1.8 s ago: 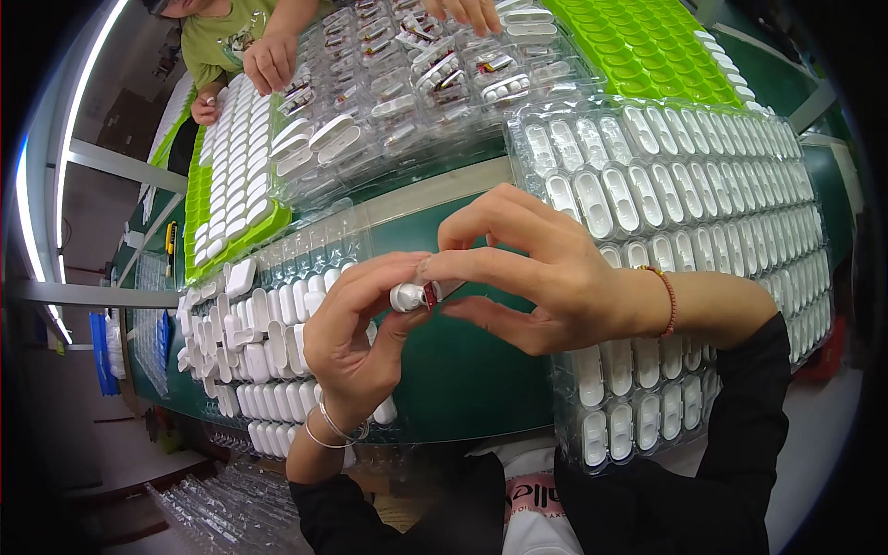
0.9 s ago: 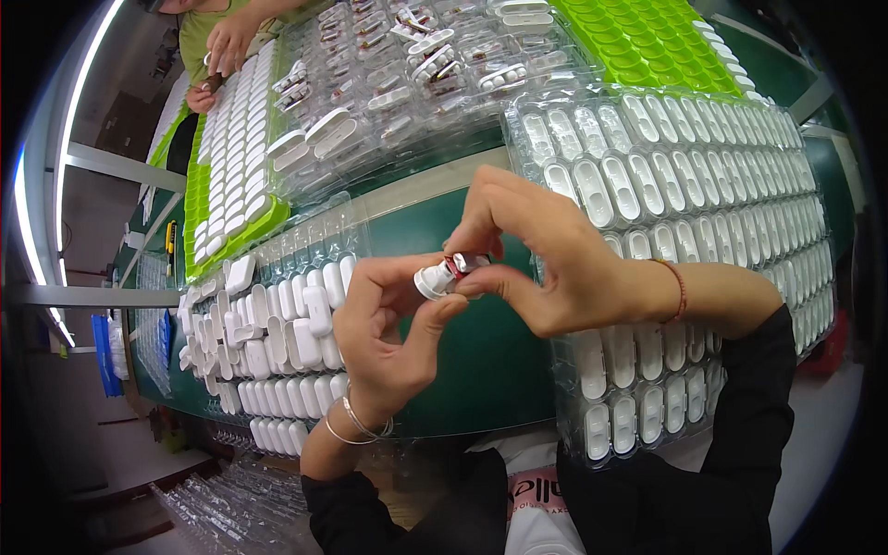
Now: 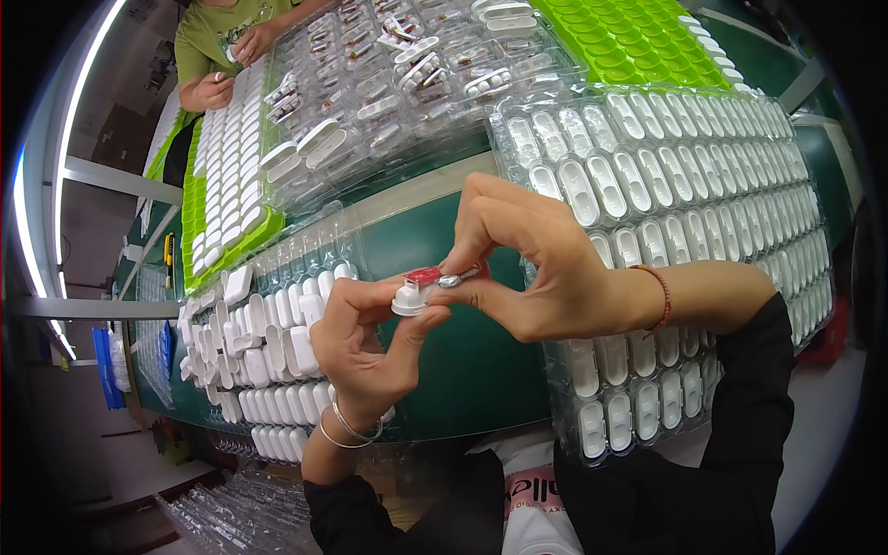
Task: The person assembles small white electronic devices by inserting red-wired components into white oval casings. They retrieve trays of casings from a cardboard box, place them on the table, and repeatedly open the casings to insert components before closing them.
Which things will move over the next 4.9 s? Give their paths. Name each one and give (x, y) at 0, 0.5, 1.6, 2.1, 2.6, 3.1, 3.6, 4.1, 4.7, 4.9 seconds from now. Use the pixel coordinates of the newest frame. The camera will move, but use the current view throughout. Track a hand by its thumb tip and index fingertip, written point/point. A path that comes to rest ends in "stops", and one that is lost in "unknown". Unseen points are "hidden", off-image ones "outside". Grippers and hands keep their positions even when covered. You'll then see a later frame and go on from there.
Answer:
white insert with red circuit board and battery: (420, 289) (412, 273) (404, 297) (409, 296) (294, 96) (282, 92) stops
white insert with red circuit board and battery: (420, 72) (420, 72) (420, 72) (420, 72) (420, 72) (420, 72) (411, 117) (424, 239) (430, 265) (434, 250)
left hand: (429, 309)/(398, 293) (423, 300)/(392, 267) (417, 320)/(382, 287) (413, 311)/(401, 268) (294, 103)/(294, 92) (405, 73)/(396, 67) (412, 138)/(409, 115) (420, 263)/(406, 213) (447, 288)/(424, 261) (456, 274)/(427, 246)
right hand: (448, 287)/(455, 265) (445, 258)/(429, 219) (455, 297)/(422, 280) (450, 293)/(425, 269) (453, 258)/(425, 211) (455, 268)/(431, 237) (455, 197)/(449, 154) (447, 251)/(430, 221) (457, 266)/(443, 250) (468, 251)/(446, 232)

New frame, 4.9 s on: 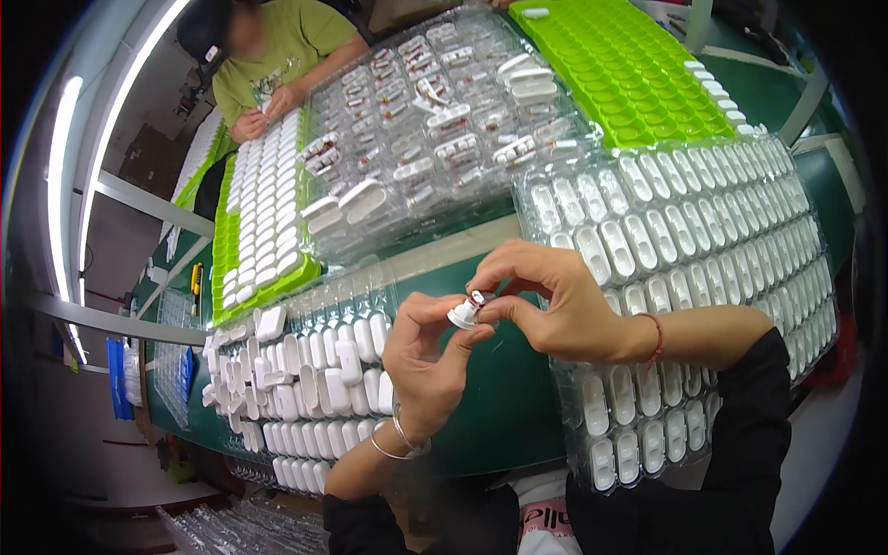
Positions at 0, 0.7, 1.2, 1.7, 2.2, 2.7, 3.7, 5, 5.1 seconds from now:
white insert with red circuit board and battery: (468, 309) (467, 294) (475, 304) (456, 309) (473, 324) (458, 316) (451, 333) (469, 332) (468, 331)
left hand: (485, 329)/(461, 305) (483, 318)/(463, 291) (490, 326)/(470, 298) (470, 337)/(449, 304) (494, 346)/(464, 322) (473, 334)/(437, 312) (470, 351)/(438, 323) stops
right hand: (496, 309)/(478, 294) (482, 297)/(490, 281) (486, 307)/(501, 289) (478, 326)/(473, 299) (494, 331)/(503, 309) (480, 289)/(479, 251) (489, 324)/(469, 311) (486, 283)/(452, 286) (487, 290)/(452, 290)

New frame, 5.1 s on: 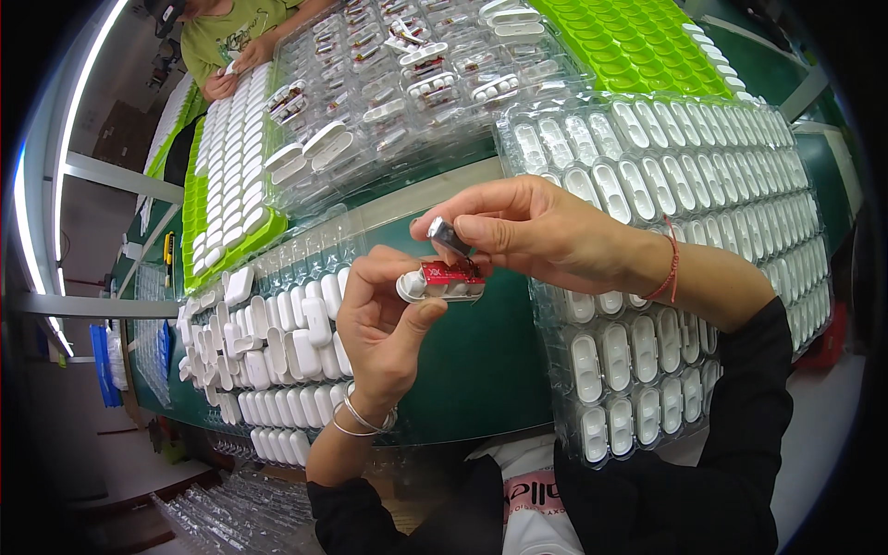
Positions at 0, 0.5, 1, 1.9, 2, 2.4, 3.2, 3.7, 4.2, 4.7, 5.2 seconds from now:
white insert with red circuit board and battery: (443, 280) (426, 269) (424, 281) (395, 179) (329, 126) hidden hidden hidden hidden hidden hidden
white earbud case body: hidden hidden hidden hidden hidden hidden hidden (285, 295) (371, 317) (405, 330) (427, 324)
white oval case lid: (580, 189) (580, 189) (580, 189) (580, 189) (580, 189) (580, 189) (580, 189) (580, 189) (580, 189) (594, 176) (461, 303)
left hand: (444, 301)/(415, 268) (444, 295)/(404, 262) (451, 305)/(404, 268) (379, 202)/(365, 165) (332, 139)/(316, 114) (322, 74)/(312, 72) (278, 351)/(275, 345) (312, 308)/(303, 293) (368, 336)/(360, 305) (413, 354)/(396, 299) (420, 343)/(413, 288)
right hand: (464, 230)/(424, 232) (458, 275)/(434, 246) (466, 282)/(438, 259) (471, 257)/(435, 224) (468, 249)/(437, 212) (476, 263)/(443, 246) (469, 226)/(460, 214) (681, 143)/(669, 132) (599, 196)/(605, 184) (609, 185)/(594, 158) (477, 313)/(421, 267)

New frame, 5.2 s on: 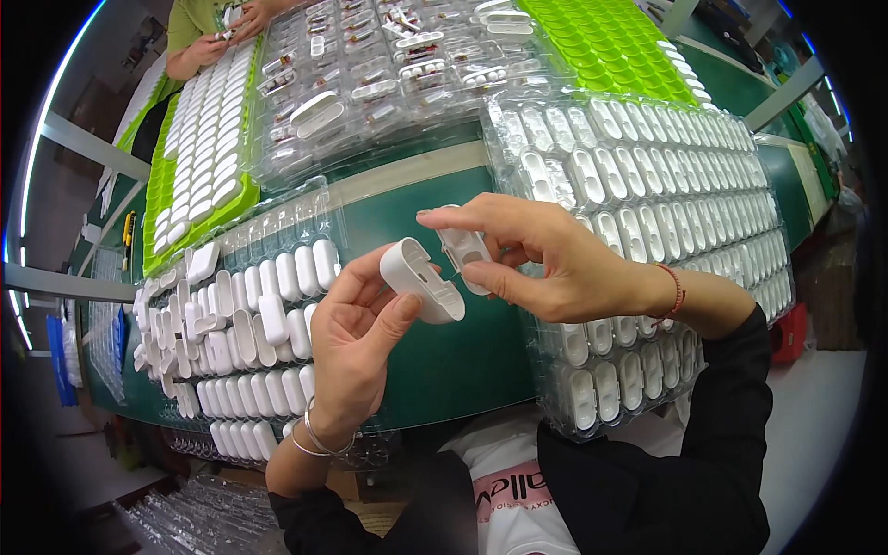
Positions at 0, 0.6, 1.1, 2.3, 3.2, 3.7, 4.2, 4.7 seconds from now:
white earbud case body: (420, 282) (423, 285) (429, 292) (445, 275) (449, 277) (454, 294) (304, 205) (269, 104)
white oval case lid: (465, 250) (467, 255) (469, 256) (475, 249) (471, 246) (460, 258) (304, 171) (266, 90)
left hand: (416, 298)/(405, 247) (418, 308)/(400, 258) (424, 317)/(408, 265) (436, 295)/(422, 251) (447, 305)/(422, 266) (447, 323)/(421, 282) (327, 267)/(304, 231) (279, 358)/(259, 332)
right hand: (473, 269)/(424, 216) (474, 294)/(432, 219) (475, 292)/(434, 223) (480, 261)/(441, 205) (484, 283)/(436, 233) (478, 282)/(432, 231) (358, 207)/(349, 199) (291, 102)/(288, 90)

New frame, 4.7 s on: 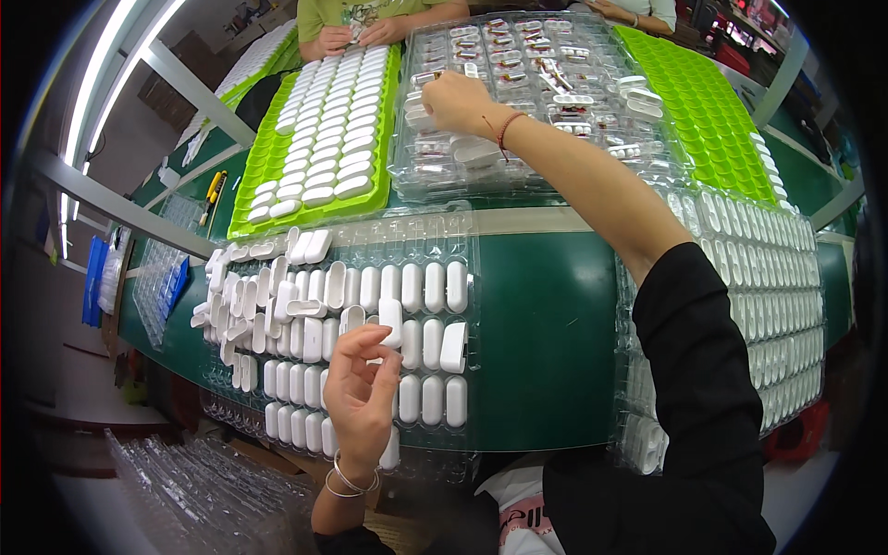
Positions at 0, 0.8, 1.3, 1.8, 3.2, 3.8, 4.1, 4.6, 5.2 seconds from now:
white earbud case body: hidden (400, 255) (602, 307) (595, 327) (599, 324) (607, 324) (616, 340) (538, 310) (419, 119)
white oval case lid: hidden (695, 265) (669, 267) (633, 297) (630, 299) (624, 301) (627, 306) (549, 276) (416, 100)
left hand: (397, 362)/(383, 333) (412, 261)/(398, 239) (603, 321)/(598, 277) (593, 341)/(581, 290) (599, 335)/(584, 293) (609, 344)/(597, 303) (614, 360)/(598, 322) (536, 321)/(517, 292) (414, 332)/(393, 296)
right hand: (436, 120)/(434, 107) (694, 249)/(698, 250) (666, 278)/(665, 275) (635, 323)/(630, 286) (631, 320)/(630, 299) (636, 332)/(628, 311) (641, 335)/(634, 318) (562, 308)/(553, 284) (442, 125)/(437, 119)

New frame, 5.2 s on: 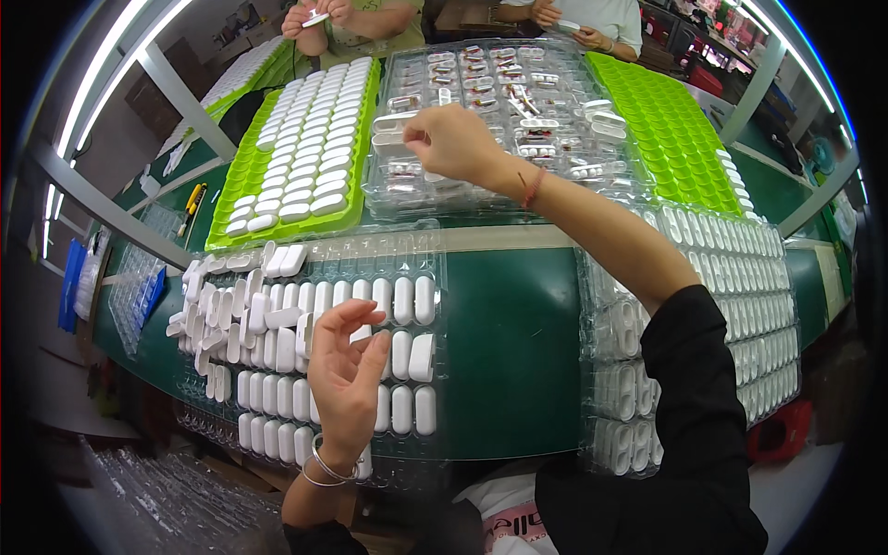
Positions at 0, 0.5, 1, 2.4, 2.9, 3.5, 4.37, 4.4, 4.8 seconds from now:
white oval case lid: (394, 122) (401, 141) stops
white earbud case body: hidden hidden (308, 238) (396, 328) (440, 353) (510, 365) (515, 367) (514, 366) (521, 353)
white oval case lid: (628, 268) (628, 268) (628, 268) (468, 278) (493, 296) (582, 327) (578, 338) stops
left hand: (385, 339)/(366, 305) (308, 305)/(305, 298) (303, 247)/(305, 229) (399, 342)/(377, 300) (447, 369)/(432, 326) (515, 387)/(495, 340) (518, 386)/(499, 342) (517, 385)/(498, 341) (522, 366)/(506, 328)
right hand: (416, 146)/(412, 141) (431, 163)/(432, 157) (663, 261)/(662, 256) (480, 291)/(478, 270) (499, 317)/(489, 290) (576, 321)/(548, 339) (570, 332)/(540, 352) (570, 331)/(540, 351) (560, 344)/(548, 349)

